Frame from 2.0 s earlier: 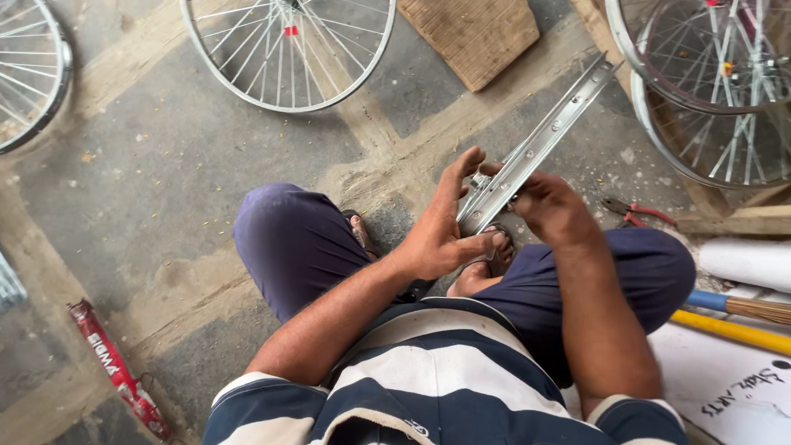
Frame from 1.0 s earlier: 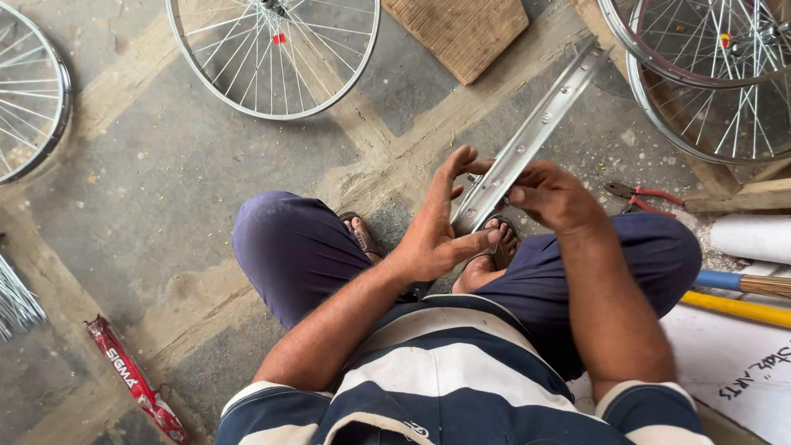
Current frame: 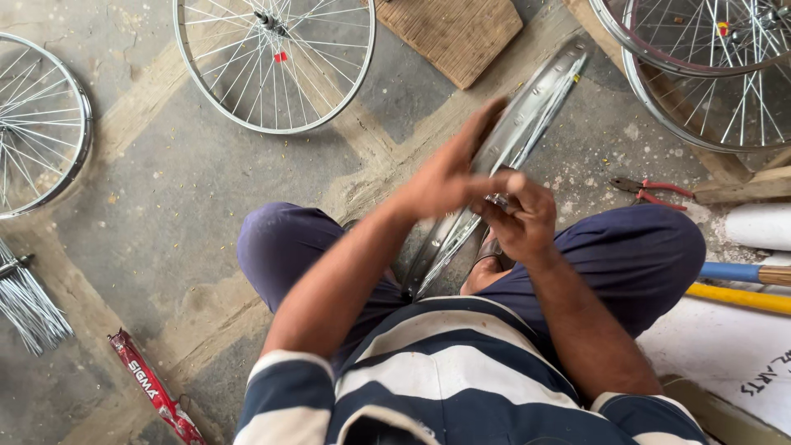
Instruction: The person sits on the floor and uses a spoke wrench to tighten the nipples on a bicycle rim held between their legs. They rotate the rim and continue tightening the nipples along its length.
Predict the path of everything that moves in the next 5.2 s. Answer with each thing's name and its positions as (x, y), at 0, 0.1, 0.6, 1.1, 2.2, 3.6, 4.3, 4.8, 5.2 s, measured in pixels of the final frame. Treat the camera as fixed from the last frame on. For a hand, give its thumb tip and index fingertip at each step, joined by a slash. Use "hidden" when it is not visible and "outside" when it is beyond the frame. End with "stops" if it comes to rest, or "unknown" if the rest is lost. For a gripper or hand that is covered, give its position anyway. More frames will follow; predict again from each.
silver spoked bicycle wheel: (497, 171) (499, 166) (497, 167) (501, 160) (514, 173) (528, 170) (509, 170) (517, 181) (518, 194)
small metal spoke wrench: (497, 200) (504, 196) (498, 196) (493, 196) (491, 199) hidden (511, 206) (511, 206) (492, 223)
left hand: (517, 186)/(497, 103) (525, 173)/(514, 85) (475, 242)/(451, 155) (474, 240)/(442, 152) (490, 249)/(447, 151) (501, 247)/(468, 158) (491, 251)/(452, 161) (500, 255)/(457, 159) (504, 267)/(462, 166)
right hand: (472, 202)/(480, 185) (484, 198)/(495, 181) (501, 174)/(486, 174) (479, 207)/(483, 184) (474, 187)/(473, 172) (478, 190)/(488, 169) (488, 216)/(500, 194) (482, 203)/(505, 176) (463, 193)/(469, 184)

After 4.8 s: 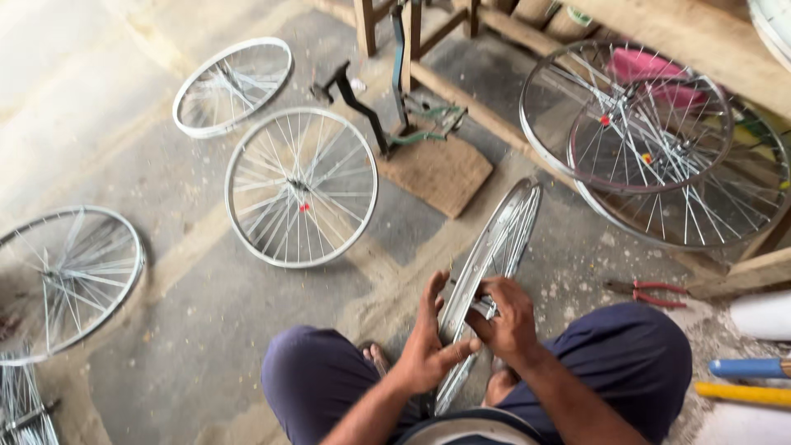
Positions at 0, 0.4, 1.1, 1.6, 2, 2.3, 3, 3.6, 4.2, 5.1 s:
silver spoked bicycle wheel: (484, 284) (487, 294) (475, 297) (483, 297) (468, 288) (464, 296) (472, 296) stops
small metal spoke wrench: (486, 305) (474, 321) (468, 311) (469, 316) (470, 320) (467, 318) (463, 313) (459, 309) (455, 305) (463, 315)
left hand: (477, 344)/(437, 272) (483, 354)/(440, 276) (464, 351)/(427, 280) (477, 361)/(435, 286) (465, 359)/(433, 285) (474, 302)/(456, 235) (454, 346)/(426, 279) (453, 340)/(422, 281) (449, 342)/(418, 280) (457, 348)/(423, 283)
right hand: (463, 305)/(476, 282) (447, 298)/(450, 290) (446, 308)/(453, 297) (477, 322)/(459, 299) (453, 319)/(461, 295) (463, 327)/(476, 305) (457, 311)/(454, 295) (450, 317)/(450, 299) (447, 311)/(438, 297) (450, 322)/(436, 301)

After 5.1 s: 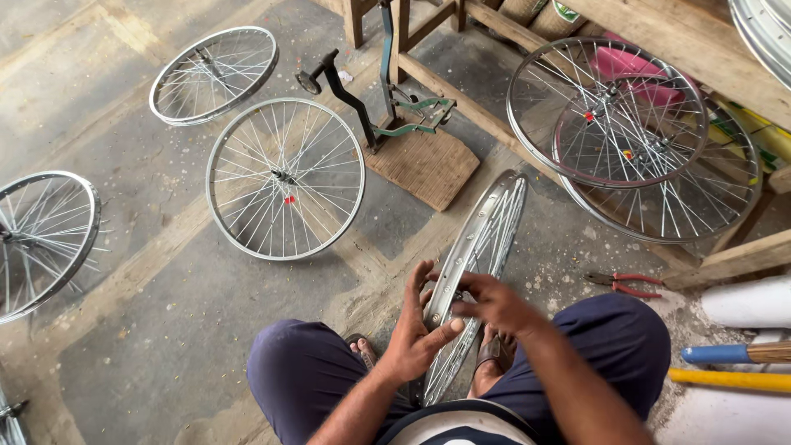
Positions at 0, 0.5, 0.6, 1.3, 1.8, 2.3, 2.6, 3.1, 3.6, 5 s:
small metal spoke wrench: (462, 295) (471, 296) (476, 297) (470, 307) (482, 302) (476, 302) (472, 303) (474, 305) (479, 301) (474, 309)
left hand: (458, 324)/(423, 264) (464, 324)/(428, 262) (469, 329)/(433, 263) (470, 332)/(431, 267) (474, 338)/(439, 271) (475, 340)/(435, 273) (467, 335)/(428, 271) (470, 334)/(431, 272) (472, 337)/(434, 274) (467, 336)/(439, 268)
right hand: (450, 302)/(435, 283) (467, 296)/(466, 283) (467, 301)/(472, 285) (456, 295)/(463, 286) (473, 312)/(465, 288) (439, 295)/(450, 276) (468, 318)/(452, 290) (447, 305)/(460, 291) (465, 316)/(452, 289) (463, 301)/(478, 296)

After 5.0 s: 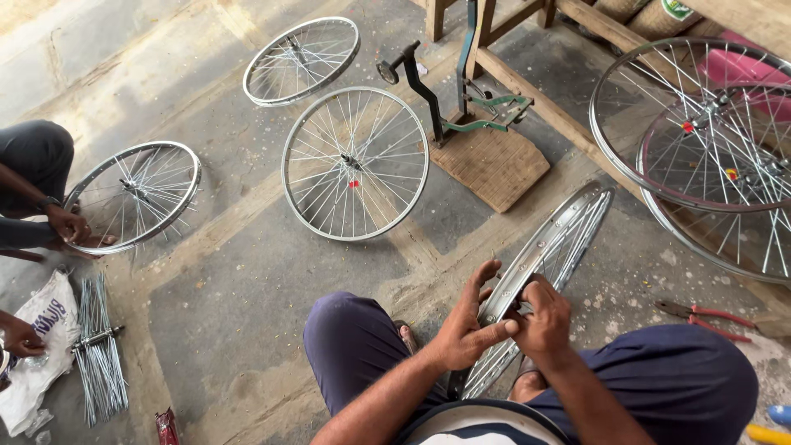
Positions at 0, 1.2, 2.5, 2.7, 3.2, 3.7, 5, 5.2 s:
silver spoked bicycle wheel: (525, 284) (530, 282) (527, 285) (533, 283) (531, 282) (531, 276) (532, 280) (540, 273)
small metal spoke wrench: (520, 308) (528, 307) (529, 305) (535, 306) (528, 303) hidden (536, 292) (539, 295)
left hand: (511, 328)/(491, 260) (518, 328)/(491, 259) (517, 320)/(489, 257) (522, 324)/(496, 260) (523, 331)/(493, 260) (516, 338)/(485, 263) (530, 291)/(517, 226) (512, 321)/(497, 260)
right hand: (510, 298)/(527, 296) (532, 307)/(529, 283) (511, 306)/(522, 294) (537, 302)/(535, 284) (507, 314)/(496, 292) (524, 315)/(511, 293) (519, 304)/(536, 279) (516, 298)/(526, 272)

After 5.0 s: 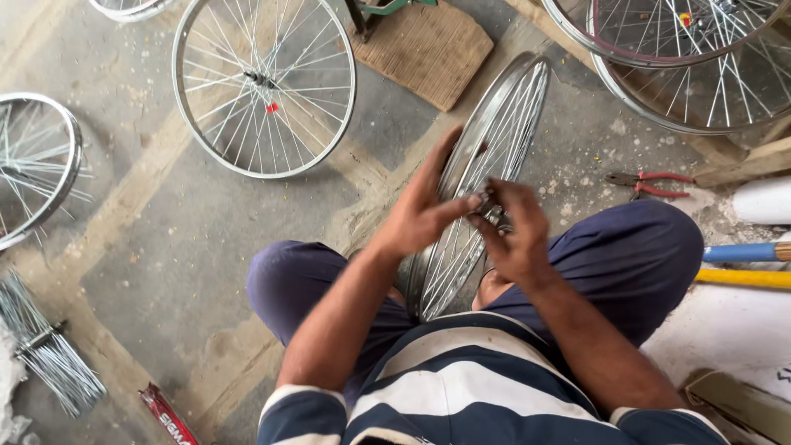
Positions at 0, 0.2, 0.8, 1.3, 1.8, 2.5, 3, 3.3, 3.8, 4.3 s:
silver spoked bicycle wheel: (480, 188) (488, 178) (483, 174) (477, 176) (476, 171) (471, 173) (476, 179) (476, 182) (466, 179) (473, 175)
small metal spoke wrench: (486, 200) (489, 202) (475, 207) (474, 209) (478, 206) (470, 206) (494, 198) (488, 202) (480, 198) (480, 204)
left hand: (478, 202)/(457, 127) (463, 238)/(439, 172) (466, 250)/(428, 175) (463, 249)/(422, 176) (464, 248)/(421, 173) (462, 249)/(425, 172) (450, 188)/(481, 176) (465, 183)/(488, 199) (433, 176)/(482, 191) (454, 205)/(466, 206)
right hand: (469, 216)/(484, 187) (465, 210)/(473, 180) (454, 214)/(459, 189) (456, 213)/(459, 187) (447, 211)/(463, 195) (456, 209)/(457, 183) (471, 197)/(490, 188) (469, 218)/(467, 175) (445, 219)/(452, 170) (428, 187)/(458, 180)

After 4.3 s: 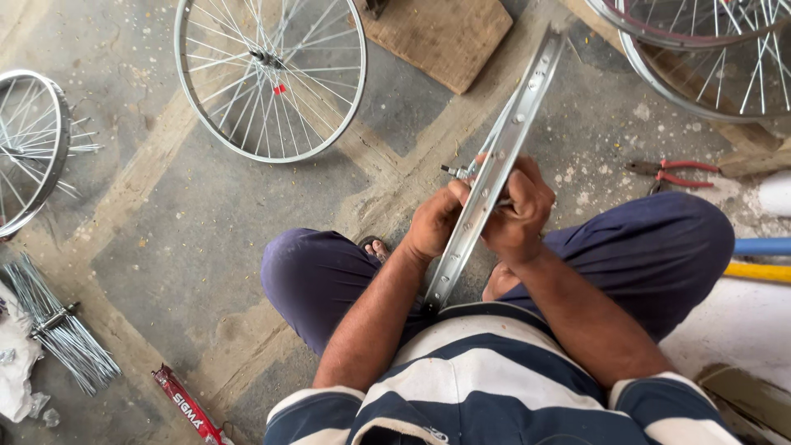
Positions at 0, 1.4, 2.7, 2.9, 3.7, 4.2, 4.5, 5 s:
silver spoked bicycle wheel: (494, 171) (495, 170) (504, 174) (508, 172) (486, 163) (488, 162) (490, 161) (522, 154)
small metal spoke wrench: (503, 203) (503, 205) (511, 208) (512, 205) (498, 204) (490, 203) (498, 204) (610, 149)
left hand: (472, 200)/(484, 200) (463, 190)/(489, 186) (484, 190)/(509, 187) (472, 172)/(482, 166) (475, 254)/(442, 177) (487, 253)/(449, 178) (491, 251)/(453, 176) (493, 207)/(484, 145)
right hand: (448, 184)/(481, 176) (453, 199)/(485, 182) (493, 215)/(505, 199) (499, 213)/(509, 199) (489, 191)/(469, 176) (471, 210)/(481, 193) (485, 211)/(494, 197) (591, 164)/(613, 162)

